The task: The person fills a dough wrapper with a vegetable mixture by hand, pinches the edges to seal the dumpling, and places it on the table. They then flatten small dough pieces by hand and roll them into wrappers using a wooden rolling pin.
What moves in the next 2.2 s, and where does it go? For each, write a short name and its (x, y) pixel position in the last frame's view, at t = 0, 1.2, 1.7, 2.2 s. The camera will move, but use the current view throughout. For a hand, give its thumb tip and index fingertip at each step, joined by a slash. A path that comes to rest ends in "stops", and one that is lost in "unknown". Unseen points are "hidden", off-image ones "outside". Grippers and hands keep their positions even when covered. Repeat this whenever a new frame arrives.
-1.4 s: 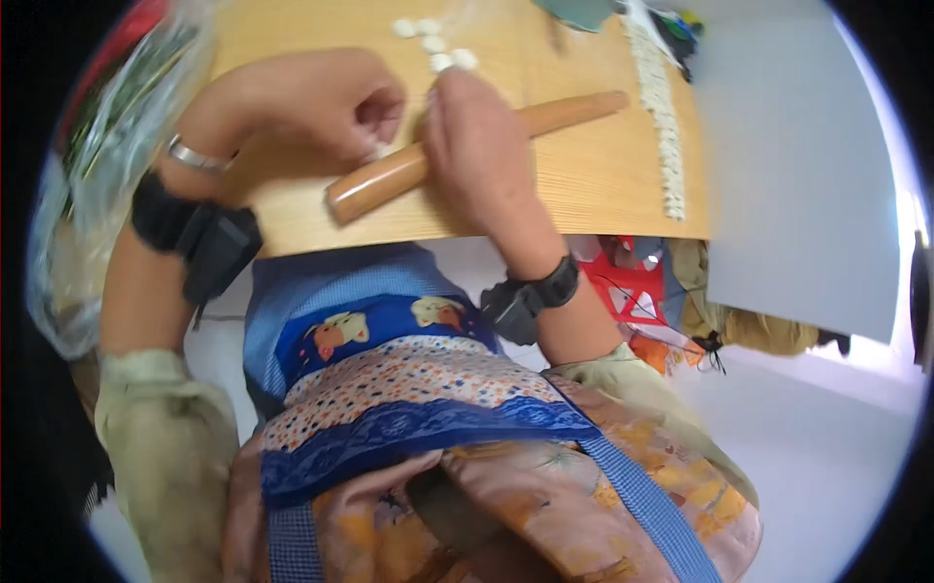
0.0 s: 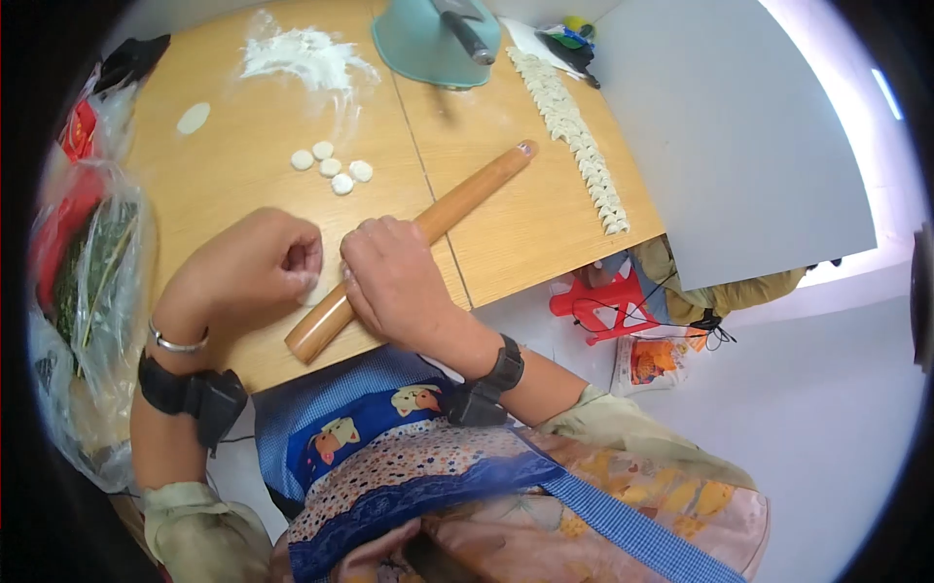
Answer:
wooden rolling pin: (417, 236) (385, 248) (399, 256) (386, 237)
small white dough wrapper: (312, 293) (305, 284) (306, 297) (313, 273)
right hand: (348, 267)/(354, 258) (329, 243)/(338, 237) (353, 267)/(363, 261) (323, 227)/(335, 225)

